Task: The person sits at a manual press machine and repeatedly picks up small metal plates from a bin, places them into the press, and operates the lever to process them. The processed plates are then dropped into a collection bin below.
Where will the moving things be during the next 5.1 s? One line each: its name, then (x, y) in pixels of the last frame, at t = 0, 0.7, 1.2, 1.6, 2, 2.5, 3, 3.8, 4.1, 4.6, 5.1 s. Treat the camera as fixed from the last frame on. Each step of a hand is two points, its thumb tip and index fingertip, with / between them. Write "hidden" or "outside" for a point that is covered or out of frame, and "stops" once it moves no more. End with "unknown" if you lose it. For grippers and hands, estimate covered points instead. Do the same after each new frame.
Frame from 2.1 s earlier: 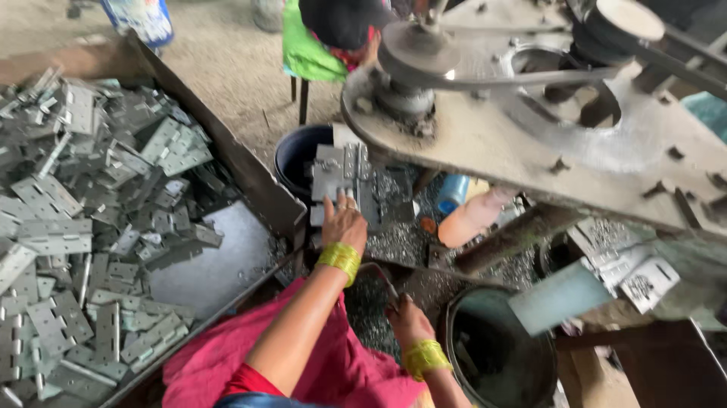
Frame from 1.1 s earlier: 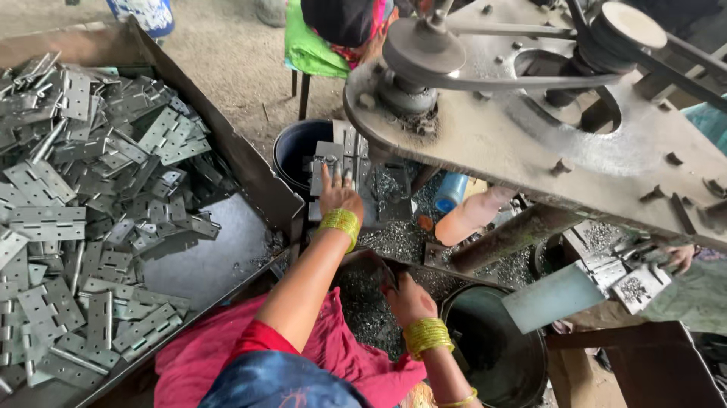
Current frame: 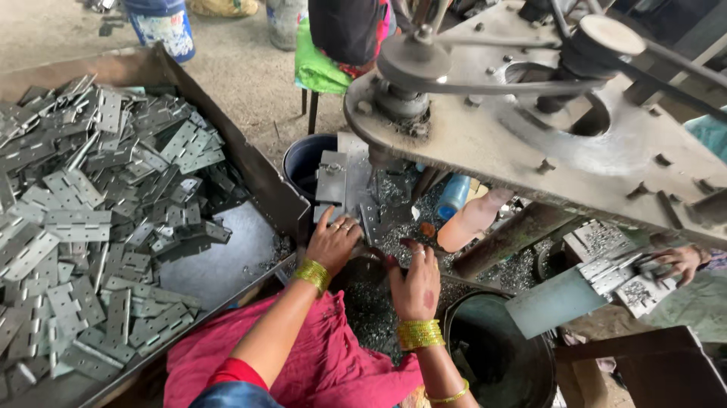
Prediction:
bent metal press lever: (384, 260) (382, 253) (385, 261) (391, 281) (390, 285) (393, 281) (391, 266) (376, 240) stops
steel hinge plate: (361, 224) (361, 212) (357, 196) (356, 190) (356, 186) (355, 175) (357, 172) stops
left hand: (357, 235)/(361, 227) (360, 235)/(358, 226) (366, 217)/(357, 216) (364, 215)/(357, 213) (360, 209)/(355, 207) (356, 212)/(355, 206) (353, 200)/(352, 178) (332, 338)/(328, 315) (277, 331)/(262, 312) (158, 329)/(96, 341) (241, 286)/(214, 278)
right hand: (395, 261)/(409, 241) (387, 256)/(395, 246) (390, 276)/(402, 261) (394, 300)/(407, 296) (395, 308)/(405, 304) (396, 308)/(403, 303) (397, 287)/(408, 285) (322, 376)/(274, 356) outside outside (395, 249)/(387, 212)

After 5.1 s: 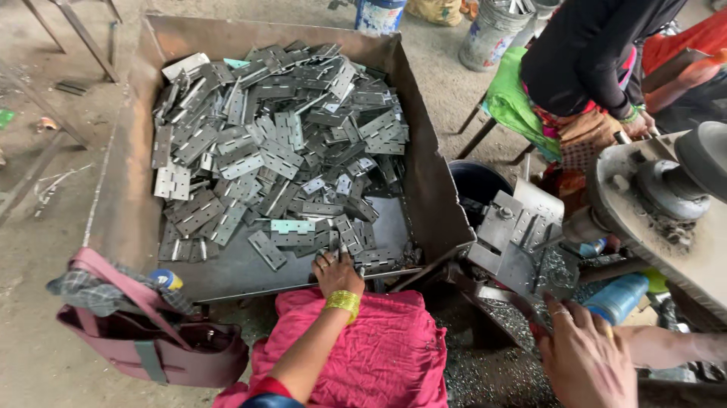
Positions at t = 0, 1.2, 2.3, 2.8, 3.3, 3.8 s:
bent metal press lever: (520, 306) (505, 326) (484, 350) (478, 357) (483, 360) (484, 360)
steel hinge plate: (346, 240) (432, 269) (508, 253) (513, 244) (520, 235) (522, 224)
left hand: (356, 267)/(339, 248) (424, 262)/(431, 252) (500, 275)/(490, 277) (508, 264)/(504, 256) (512, 260)/(513, 245) (518, 252)/(518, 235)
right hand: (543, 330)/(553, 289) (496, 362)/(513, 348) (476, 378)/(487, 373) (472, 378)/(491, 377) (476, 384)/(488, 381) (471, 382)/(484, 386)

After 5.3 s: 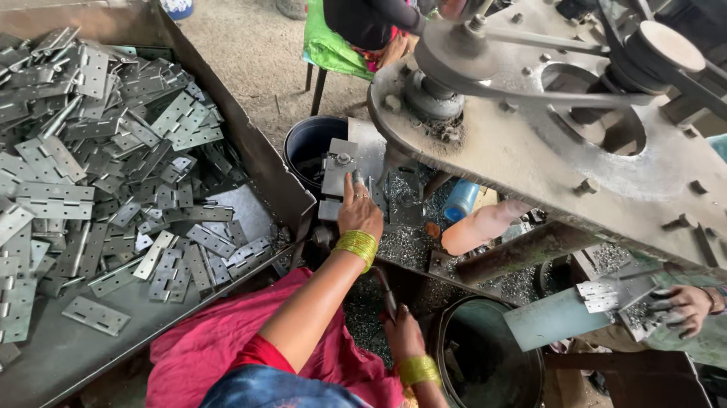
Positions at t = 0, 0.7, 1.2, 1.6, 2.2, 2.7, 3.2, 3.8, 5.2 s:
bent metal press lever: (386, 291) (390, 279) (390, 278) (387, 285) (388, 283) (384, 269) (383, 245) (382, 272) (386, 271)
steel hinge plate: (363, 190) (363, 196) (362, 192) (364, 183) (364, 164) (367, 157) stops
steel hinge plate: hidden hidden hidden hidden hidden hidden (220, 242) (339, 264) (361, 197)
left hand: (370, 218)/(361, 216) (370, 221)/(364, 218) (368, 215)/(359, 215) (367, 203)/(361, 194) (369, 192)/(361, 180) (311, 241)/(317, 229) (231, 241)/(227, 240) (341, 270)/(334, 252) (364, 219)/(360, 217)
right hand: (388, 305)/(401, 289) (391, 295)/(400, 291) (392, 300)/(404, 293) (392, 309)/(401, 301) (393, 309)/(402, 301) (405, 285)/(412, 270) (399, 240)/(409, 236) (382, 297)/(392, 269) (384, 293)/(397, 271)

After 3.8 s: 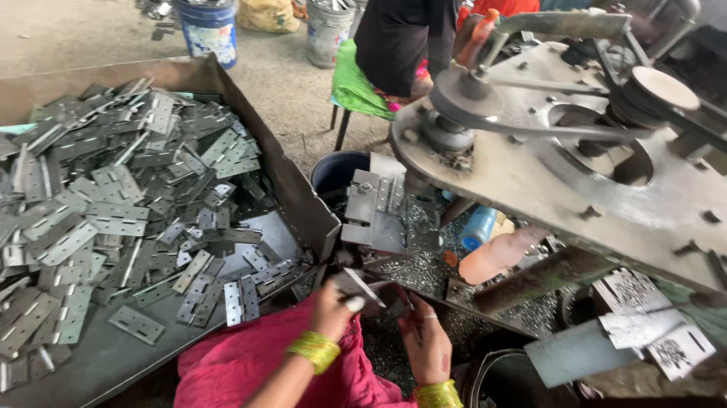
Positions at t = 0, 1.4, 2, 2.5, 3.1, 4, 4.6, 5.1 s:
bent metal press lever: (401, 298) (405, 300) (407, 316) (403, 325) (402, 324) (409, 291) (404, 288) (404, 321)
steel hinge plate: (359, 289) (381, 226) (384, 220) (387, 207) (384, 204) hidden hidden hidden
steel hinge plate: hidden hidden hidden hidden hidden (384, 240) (384, 240) (383, 224)
left hand: (361, 295)/(355, 278) (383, 247)/(379, 245) (385, 237)/(383, 232) (384, 231)/(382, 220) (380, 230)/(380, 221) (383, 252)/(389, 249) (386, 269)/(369, 269) (390, 246)/(378, 236)
right hand: (400, 323)/(410, 295) (402, 322)/(416, 300) (407, 333)/(415, 322) (406, 338)/(419, 328) (403, 349)/(413, 344) (418, 296)/(432, 278) (412, 298)/(420, 282) (404, 343)/(417, 333)

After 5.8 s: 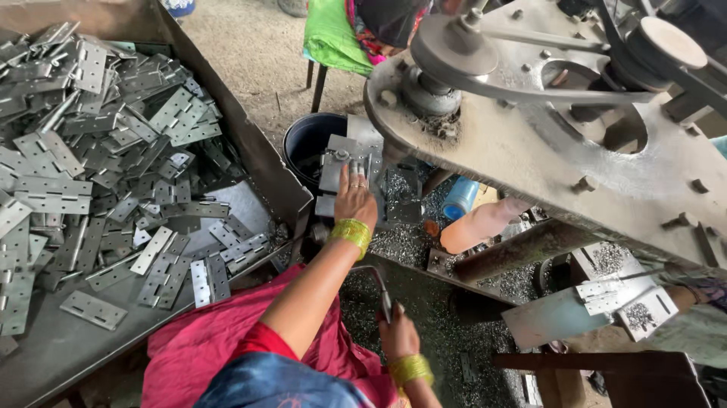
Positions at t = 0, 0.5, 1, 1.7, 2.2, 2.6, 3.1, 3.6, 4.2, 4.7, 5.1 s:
bent metal press lever: (383, 292) (383, 294) (387, 266) (385, 256) (385, 267) (383, 286) (381, 291) (386, 285) (382, 281) (384, 261) (400, 257)
steel hinge plate: (210, 280) (210, 280) (200, 271) (348, 206) (363, 199) (362, 196) (358, 186) (362, 175) (363, 165) hidden hidden
steel hinge plate: hidden hidden hidden hidden hidden hidden hidden hidden hidden (376, 208) (384, 192)
left hand: (367, 196)/(361, 186) (367, 200)/(363, 191) (220, 260)/(220, 263) (332, 209)/(335, 186) (373, 225)/(359, 214) (367, 218)/(363, 206) (368, 218)/(364, 207) (363, 207)/(361, 184) (365, 191)/(360, 179) (357, 232)/(358, 215) (393, 209)/(387, 210)
right hand: (384, 311)/(391, 305) (384, 317)/(394, 310) (416, 272)/(423, 261) (401, 263)/(409, 256) (382, 293)/(395, 272) (386, 313)/(392, 303) (379, 315)/(389, 310) (389, 308)/(393, 305) (390, 309)/(396, 305) (398, 277)/(412, 257) (400, 264)/(409, 251)

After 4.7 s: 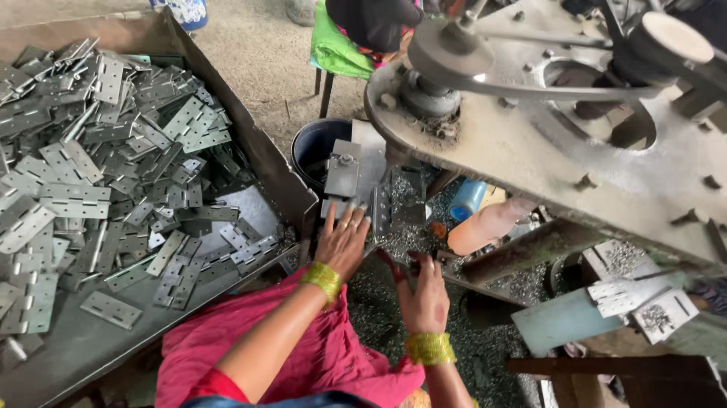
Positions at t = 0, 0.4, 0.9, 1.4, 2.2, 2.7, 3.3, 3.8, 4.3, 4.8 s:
bent metal press lever: (390, 262) (406, 258) (390, 256) (390, 256) (393, 288) (396, 284) (394, 284) stops
steel hinge plate: (382, 210) (390, 194) (372, 205) (367, 195) (366, 186) (367, 176) (367, 176) (366, 176) (371, 164) (372, 164)
left hand: (364, 234)/(365, 217) (399, 211)/(394, 212) (392, 223)/(372, 231) (375, 220)/(364, 217) (370, 210)/(371, 197) (369, 208)/(363, 198) (370, 211)/(365, 204) (370, 216)/(360, 213) (373, 201)/(365, 196) (371, 201)/(366, 202)
right hand: (405, 277)/(418, 258) (406, 264)/(414, 251) (407, 262)/(409, 250) (402, 275)/(412, 262) (394, 311)/(404, 305) (400, 308)/(405, 304) (396, 306)/(404, 302) (394, 311)/(402, 306) (392, 314)/(401, 309) (393, 308)/(399, 306)

